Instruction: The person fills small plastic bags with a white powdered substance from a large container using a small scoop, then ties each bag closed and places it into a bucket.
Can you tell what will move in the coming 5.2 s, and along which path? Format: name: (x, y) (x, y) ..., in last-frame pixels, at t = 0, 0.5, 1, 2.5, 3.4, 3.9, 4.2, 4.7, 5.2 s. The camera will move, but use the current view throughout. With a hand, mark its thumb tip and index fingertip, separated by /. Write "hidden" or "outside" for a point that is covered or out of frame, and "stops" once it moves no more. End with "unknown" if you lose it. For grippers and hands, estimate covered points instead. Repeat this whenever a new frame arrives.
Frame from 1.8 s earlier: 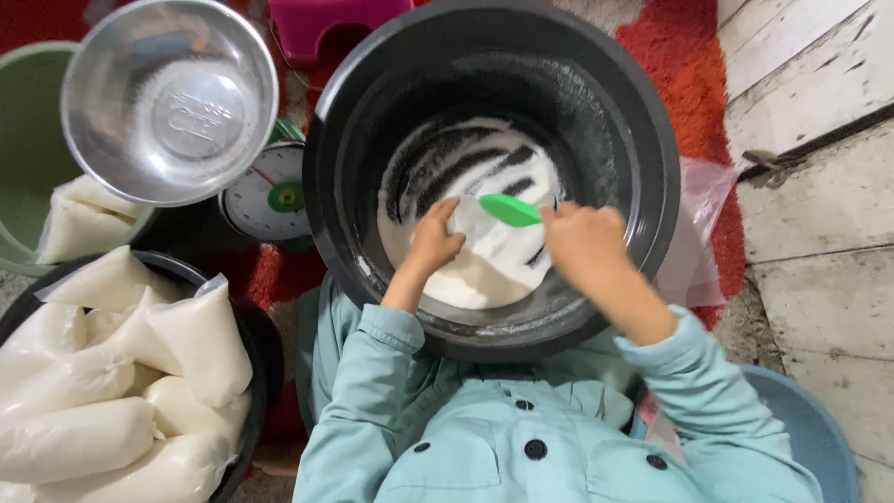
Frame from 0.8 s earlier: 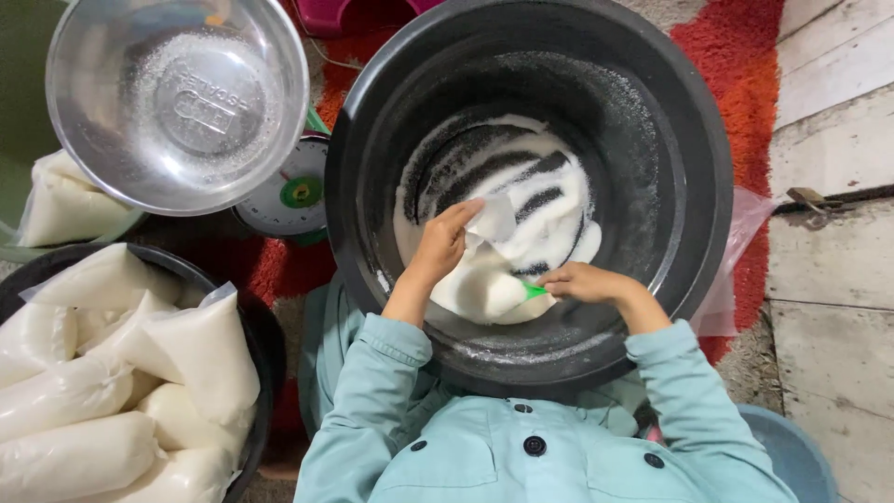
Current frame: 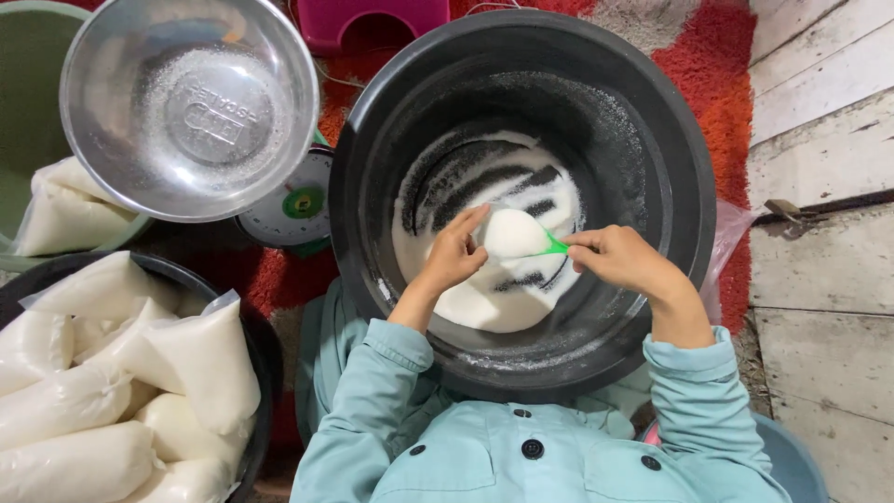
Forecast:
green plastic scoop: (531, 238) (522, 236) (520, 232) (494, 301) (528, 233) (524, 223) (521, 221) (550, 211) (479, 278)
small clear plastic bag of white powder: (493, 250) (488, 252) (488, 250) (485, 234) (492, 260) (491, 258) (490, 253) (484, 233) (459, 210)
left hand: (476, 250)/(488, 206) (475, 252)/(485, 205) (474, 253)/(484, 206) (464, 239)/(469, 190) (471, 248)/(479, 200) (471, 247)/(480, 199) (472, 247)/(479, 200) (462, 242)/(466, 191) (442, 231)/(428, 174)
right hand: (573, 251)/(562, 247) (557, 246)/(555, 243) (550, 239)/(554, 240) (509, 303)/(497, 298) (570, 247)/(556, 238) (557, 242)/(549, 230) (557, 242)/(549, 231) (595, 247)/(582, 225) (499, 296)/(495, 286)

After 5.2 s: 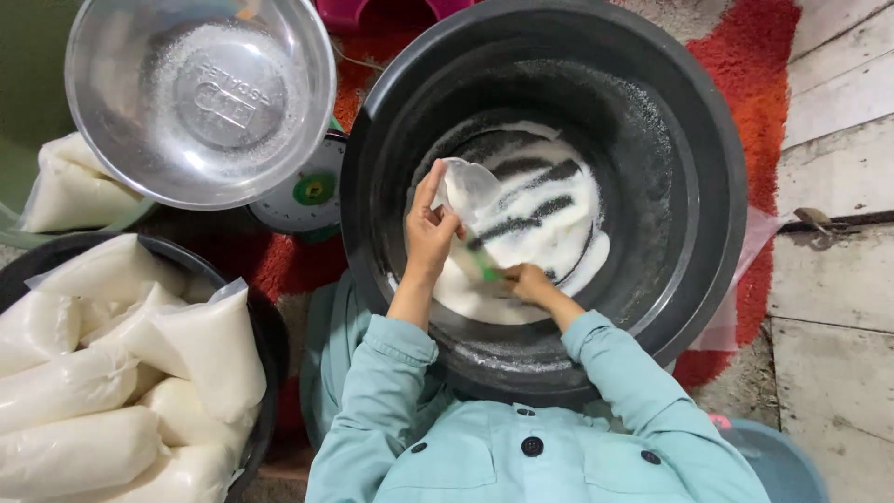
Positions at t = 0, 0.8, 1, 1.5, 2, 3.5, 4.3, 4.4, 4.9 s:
green plastic scoop: (485, 268) (567, 268) (566, 238) (548, 226) (542, 223) (473, 277) (567, 258) (573, 244) (546, 224)
small clear plastic bag of white powder: (469, 200) (504, 229) (504, 235) (504, 251) (505, 247) (445, 200) (500, 225) (501, 227) (499, 233)
left hand: (451, 221)/(437, 161) (480, 236)/(491, 185) (483, 239)/(495, 189) (484, 241)/(494, 192) (483, 240)/(493, 191) (432, 220)/(414, 167) (478, 236)/(487, 184) stops
right hand: (505, 287)/(500, 277) (621, 280)/(600, 270) (620, 257)/(603, 244) (592, 243)/(582, 234) (586, 243)/(578, 231) (498, 287)/(490, 280) (617, 278)/(601, 262) (619, 274)/(606, 254) (576, 268)/(576, 243)

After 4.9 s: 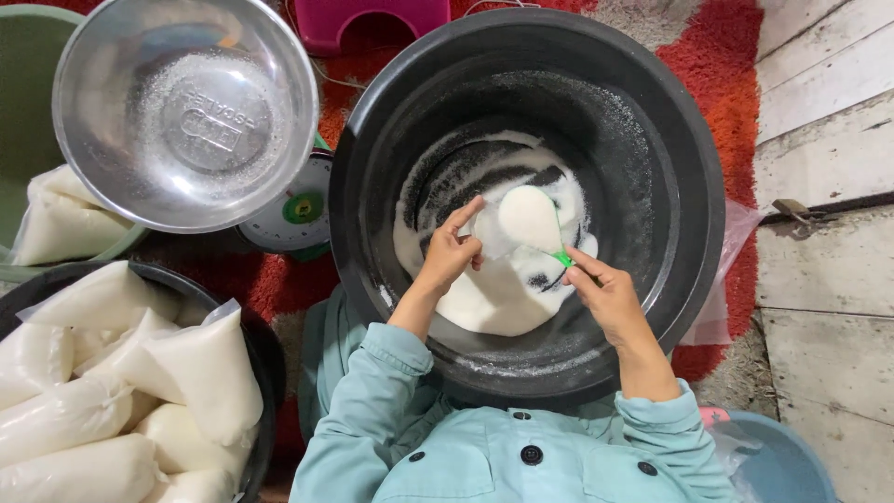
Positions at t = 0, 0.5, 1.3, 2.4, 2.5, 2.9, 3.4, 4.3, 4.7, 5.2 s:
green plastic scoop: (538, 231) (534, 229) (529, 227) (514, 230) (526, 224) (542, 236) (499, 323) (531, 224) (527, 222) (519, 221)
small clear plastic bag of white powder: (493, 240) (493, 243) (496, 243) (495, 243) (493, 239) (475, 228) (483, 234) stops
left hand: (472, 249)/(480, 198) (472, 249)/(480, 200) (474, 249)/(480, 201) (475, 249)/(481, 201) (472, 246)/(478, 198) (454, 236)/(451, 190) (462, 244)/(465, 196) (467, 246)/(470, 201) stops
right hand: (569, 273)/(569, 248) (559, 273)/(560, 247) (557, 271)/(555, 246) (550, 270)/(538, 246) (564, 266)/(555, 241) (576, 260)/(564, 247) (538, 319)/(522, 313) (559, 268)/(560, 243) (552, 268)/(554, 242) (549, 269)/(547, 242)

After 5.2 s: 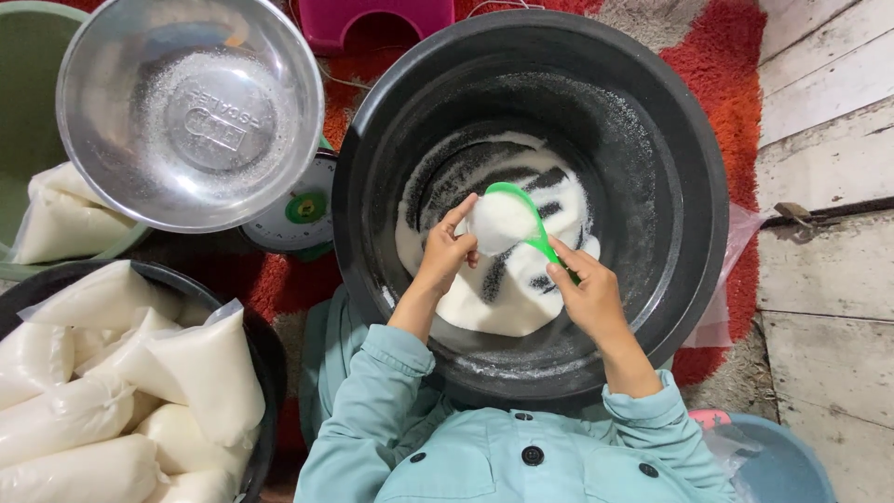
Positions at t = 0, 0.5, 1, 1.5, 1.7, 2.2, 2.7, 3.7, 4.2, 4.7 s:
green plastic scoop: (521, 219) (515, 224) (581, 265) (519, 290) (546, 254) (532, 213) (515, 217) (548, 227) stops
small clear plastic bag of white powder: (490, 236) (491, 235) (468, 222) (478, 228) (483, 229) (485, 230) (487, 235) (478, 225) (487, 225) (486, 230)
left hand: (468, 247)/(473, 203) (466, 246)/(472, 204) (447, 230)/(440, 187) (459, 236)/(457, 191) (461, 239)/(462, 192) (463, 242)/(464, 196) (464, 244)/(467, 200) (473, 231)/(462, 235) (484, 233)/(474, 235) (482, 234)/(477, 236)
right hand: (552, 267)/(550, 240) (545, 264)/(536, 238) (614, 281)/(610, 280) (559, 300)/(548, 288) (591, 281)/(582, 259) (563, 257)/(561, 230) (558, 250)/(542, 228) (496, 229)/(499, 234) (495, 223)/(497, 202) (487, 224)/(485, 213)

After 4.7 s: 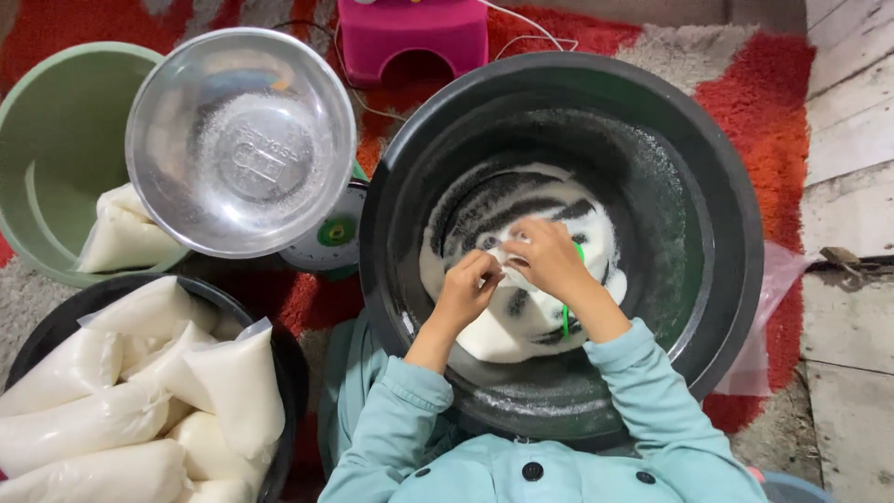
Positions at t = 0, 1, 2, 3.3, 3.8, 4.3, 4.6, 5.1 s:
small clear plastic bag of white powder: (507, 270) (508, 272) (581, 298) (537, 295) (292, 165) (287, 167) stops
left hand: (502, 274)/(497, 276) (507, 272)/(506, 277) (545, 280)/(561, 264) (502, 274)/(501, 243) (252, 139)/(225, 103) (236, 139)/(196, 102) (442, 234)/(433, 204) (515, 275)/(513, 252)
right hand: (509, 263)/(507, 252) (491, 285)/(487, 247) (680, 283)/(623, 324) (596, 304)/(584, 291) (302, 178)/(330, 177) (320, 209)/(328, 168) (517, 238)/(520, 220) (575, 278)/(573, 270)

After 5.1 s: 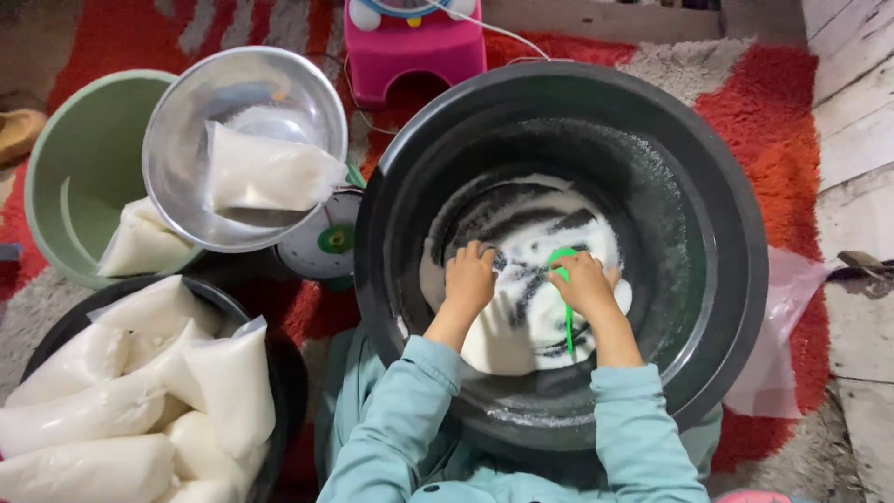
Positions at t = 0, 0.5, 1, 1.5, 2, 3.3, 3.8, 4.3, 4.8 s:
small clear plastic bag of white powder: (268, 172) (268, 172) (268, 172) (268, 172) (268, 172) (224, 162) (270, 121) (540, 257) (505, 281)
left hand: (494, 277)/(491, 254) (490, 276)/(484, 255) (489, 276)/(484, 257) (491, 278)/(485, 259) (497, 267)/(498, 264) (477, 264)/(477, 262) (503, 280)/(508, 272) (478, 275)/(477, 266) (500, 288)/(498, 260)
right hand: (552, 277)/(551, 270) (547, 275)/(545, 268) (548, 276)/(546, 270) (547, 276)/(545, 270) (541, 261)/(547, 268) (252, 152)/(242, 142) (340, 58)/(337, 102) (593, 225)/(561, 248) (505, 263)/(507, 263)

